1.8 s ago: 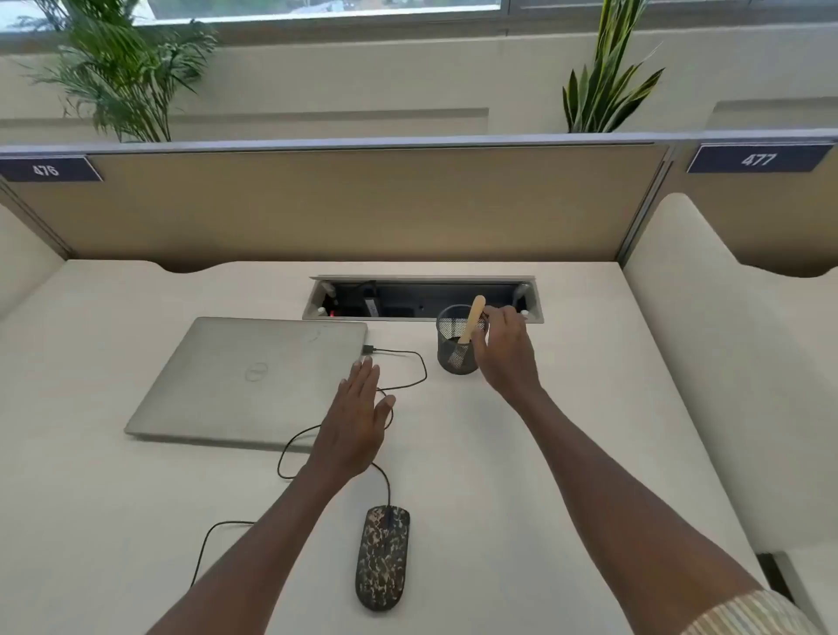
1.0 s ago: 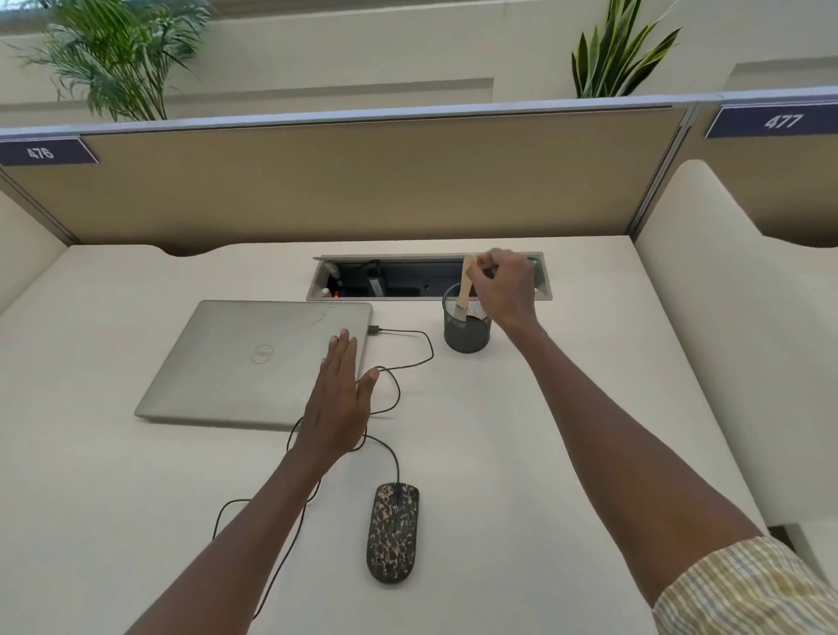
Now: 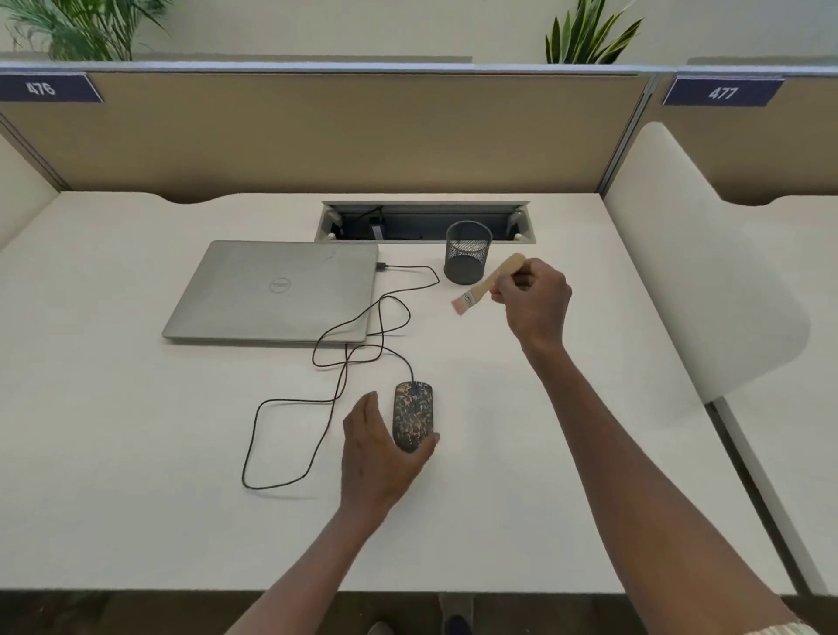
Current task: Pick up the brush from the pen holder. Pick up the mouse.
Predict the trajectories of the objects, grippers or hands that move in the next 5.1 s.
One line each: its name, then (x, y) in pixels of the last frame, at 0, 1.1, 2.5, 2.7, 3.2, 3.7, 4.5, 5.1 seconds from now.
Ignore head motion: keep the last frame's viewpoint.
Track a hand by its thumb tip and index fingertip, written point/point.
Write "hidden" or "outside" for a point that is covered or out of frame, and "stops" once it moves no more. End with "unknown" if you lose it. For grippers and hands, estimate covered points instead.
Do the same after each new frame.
wooden-handled paintbrush: (488, 283) (486, 306) (508, 414) (496, 460) outside outside outside outside
dark wired computer mouse: (412, 415) (407, 416) (359, 520) (354, 583) outside outside outside outside
left hand: (433, 437)/(370, 397) (425, 442)/(366, 404) (384, 552)/(292, 501) (386, 615)/(280, 563) outside outside outside outside
right hand: (504, 276)/(502, 277) (500, 300)/(500, 306) (515, 406)/(526, 411) (508, 462)/(500, 435) outside outside outside outside

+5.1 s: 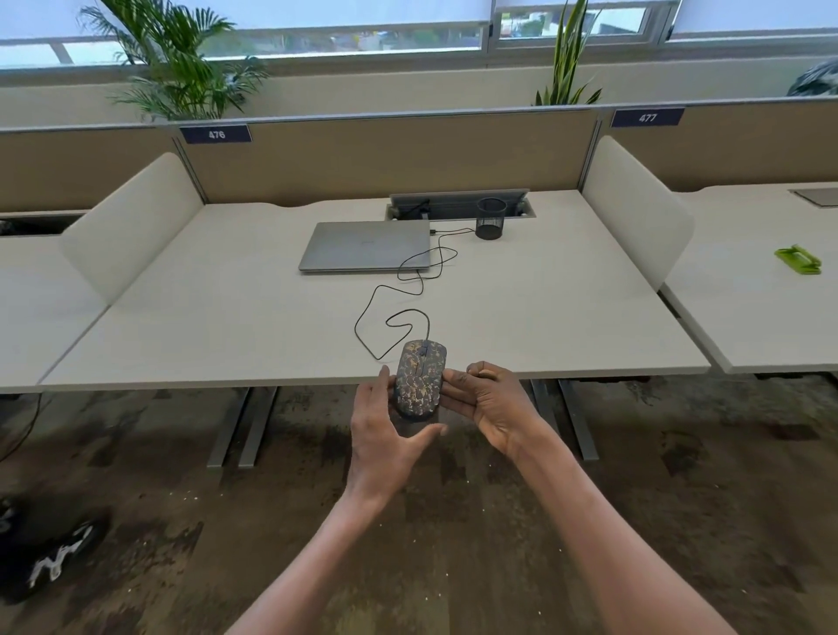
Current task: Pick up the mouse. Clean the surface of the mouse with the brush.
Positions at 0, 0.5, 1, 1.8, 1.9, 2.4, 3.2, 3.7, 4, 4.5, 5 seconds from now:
wooden-handled paintbrush: (483, 373) hidden hidden hidden hidden hidden (475, 396) (491, 413) (489, 416) (444, 472) (421, 473)
dark wired computer mouse: (420, 380) (416, 385) (411, 393) (410, 397) (410, 397) (411, 396) (400, 431) (402, 481) (403, 514) (375, 526) (366, 527)
left hand: (447, 427)/(395, 367) (432, 433)/(404, 368) (424, 453)/(373, 358) (430, 460)/(389, 355) (429, 460)/(391, 356) (429, 454)/(393, 361) (413, 492)/(387, 390) (410, 545)/(387, 437) (412, 581)/(388, 468) (370, 595)/(367, 474) (358, 593)/(363, 475)
right hand: (444, 378)/(464, 376) (438, 379)/(457, 374) (431, 385)/(448, 381) (429, 387)/(448, 383) (429, 387)/(447, 383) (429, 387)/(446, 381) (462, 397)/(453, 394) (481, 414)/(480, 421) (488, 422)/(485, 413) (440, 475)/(449, 462) (418, 476)/(428, 458)

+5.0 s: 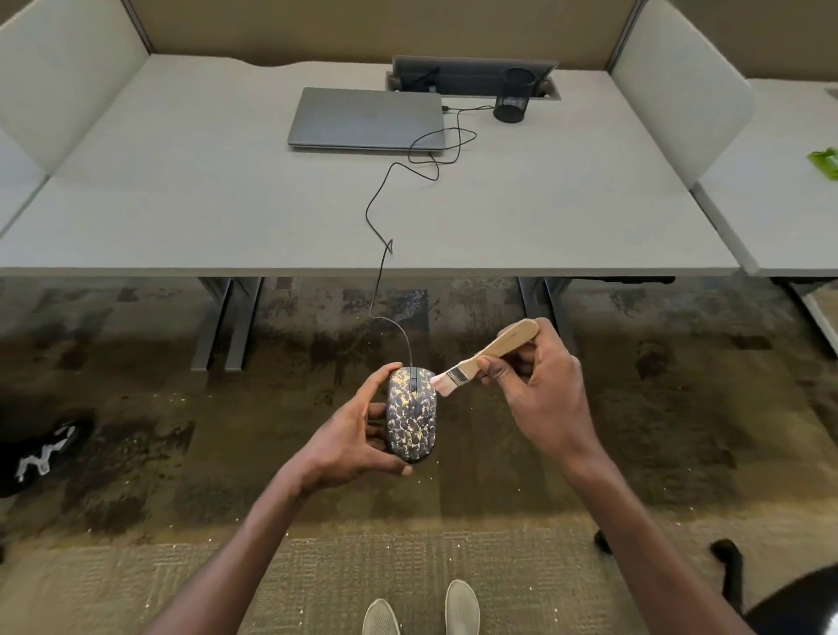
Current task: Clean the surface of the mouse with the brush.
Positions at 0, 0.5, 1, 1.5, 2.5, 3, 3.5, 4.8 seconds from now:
wooden-handled paintbrush: (486, 356) (446, 348) (433, 340) (432, 337) (457, 351) (479, 343) (495, 348) (479, 385)
dark wired computer mouse: (411, 414) (401, 410) (392, 410) (399, 416) (414, 411) (418, 413) (420, 411) (428, 397)
left hand: (407, 475)/(402, 363) (398, 468)/(392, 360) (391, 469)/(381, 359) (396, 477)/(389, 365) (418, 471)/(398, 360) (421, 475)/(402, 362) (428, 477)/(403, 362) (439, 458)/(404, 352)
right hand: (480, 360)/(496, 341) (443, 349)/(460, 322) (429, 339)/(449, 314) (429, 336)/(450, 306) (453, 349)/(480, 317) (475, 340)/(504, 311) (492, 347)/(521, 318) (490, 385)/(487, 368)

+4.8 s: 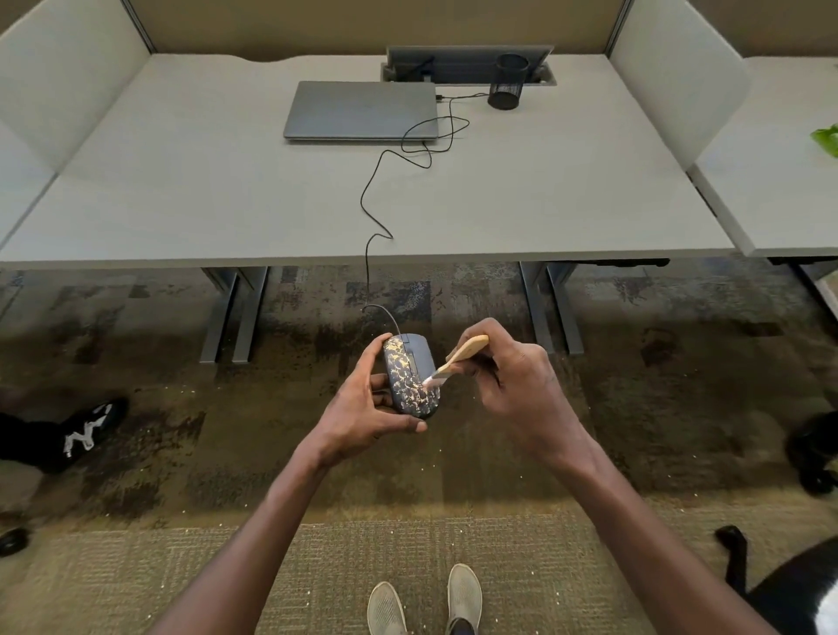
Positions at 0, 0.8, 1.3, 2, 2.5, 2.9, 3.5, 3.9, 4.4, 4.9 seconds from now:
wooden-handled paintbrush: (454, 360) (476, 339) (494, 332) (490, 333) (487, 345) (494, 362) (470, 342) (476, 371) (455, 330) (463, 363)
dark wired computer mouse: (411, 376) (417, 356) (418, 364) (421, 373) (420, 364) (412, 347) (421, 348) (414, 344) (416, 347) (408, 344)
left hand: (421, 433)/(389, 334) (435, 412)/(392, 318) (432, 422)/(394, 326) (429, 434)/(399, 334) (436, 425)/(396, 327) (430, 403)/(387, 313) (438, 403)/(398, 311) (435, 396)/(388, 310) stops
right hand: (465, 359)/(461, 343) (474, 340)/(488, 322) (492, 332)/(510, 314) (488, 330)/(510, 316) (491, 351)/(502, 332) (504, 364)/(506, 347) (483, 342)/(478, 330) (491, 370)/(484, 359) (470, 328)/(463, 318) (476, 363)/(468, 353)

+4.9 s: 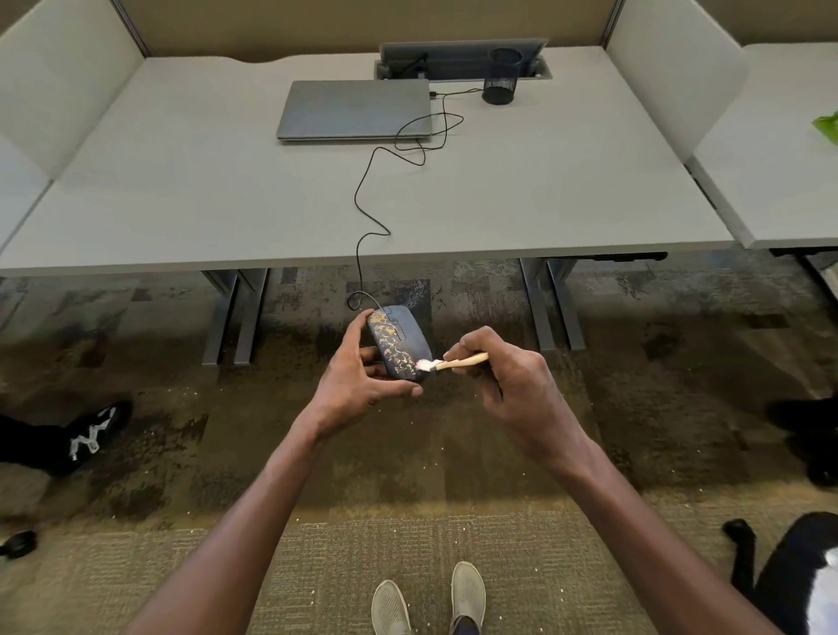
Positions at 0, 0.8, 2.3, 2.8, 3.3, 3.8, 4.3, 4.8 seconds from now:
wooden-handled paintbrush: (452, 363) (475, 348) (472, 318) (477, 321) (480, 316) (490, 313) (485, 328) (480, 342)
dark wired computer mouse: (399, 344) (396, 340) (413, 360) (425, 360) (429, 359) (434, 348) (434, 333) (428, 345)
left hand: (420, 398)/(376, 310) (413, 395)/(369, 307) (417, 418)/(395, 314) (422, 419)/(409, 311) (426, 416)/(419, 308) (429, 409)/(412, 309) (456, 389)/(404, 336) (441, 385)/(396, 340)
right hand: (465, 363)/(457, 353) (487, 354)/(493, 337) (465, 322)/(462, 318) (467, 317)/(455, 327) (453, 317)/(443, 324) (457, 315)/(453, 319) (469, 309)/(466, 313) (465, 327)/(464, 332)

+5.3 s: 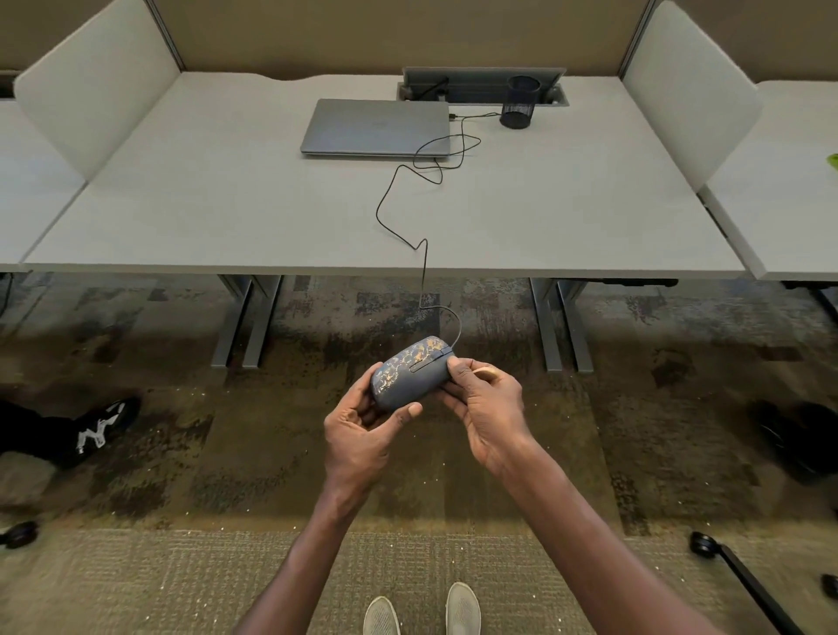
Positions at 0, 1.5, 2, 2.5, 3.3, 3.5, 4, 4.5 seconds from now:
wooden-handled paintbrush: (483, 372) (373, 371) (401, 332) (405, 327) (389, 328) (389, 340) (385, 352) (397, 335)
dark wired computer mouse: (412, 373) (397, 400) (413, 385) (419, 388) (410, 387) (411, 389) (415, 389) (417, 382)
left hand: (415, 411)/(381, 366) (410, 419)/(386, 395) (416, 424)/(386, 370) (422, 425)/(391, 369) (419, 419)/(393, 373) (419, 417)/(393, 371) (421, 416)/(400, 383) (423, 415)/(400, 373)
right hand: (453, 362)/(448, 364) (367, 365)/(380, 363) (393, 320)/(405, 325) (398, 309)/(411, 322) (381, 313)/(395, 325) (382, 323)/(395, 336) (377, 340)/(388, 345) (393, 325)/(402, 330)

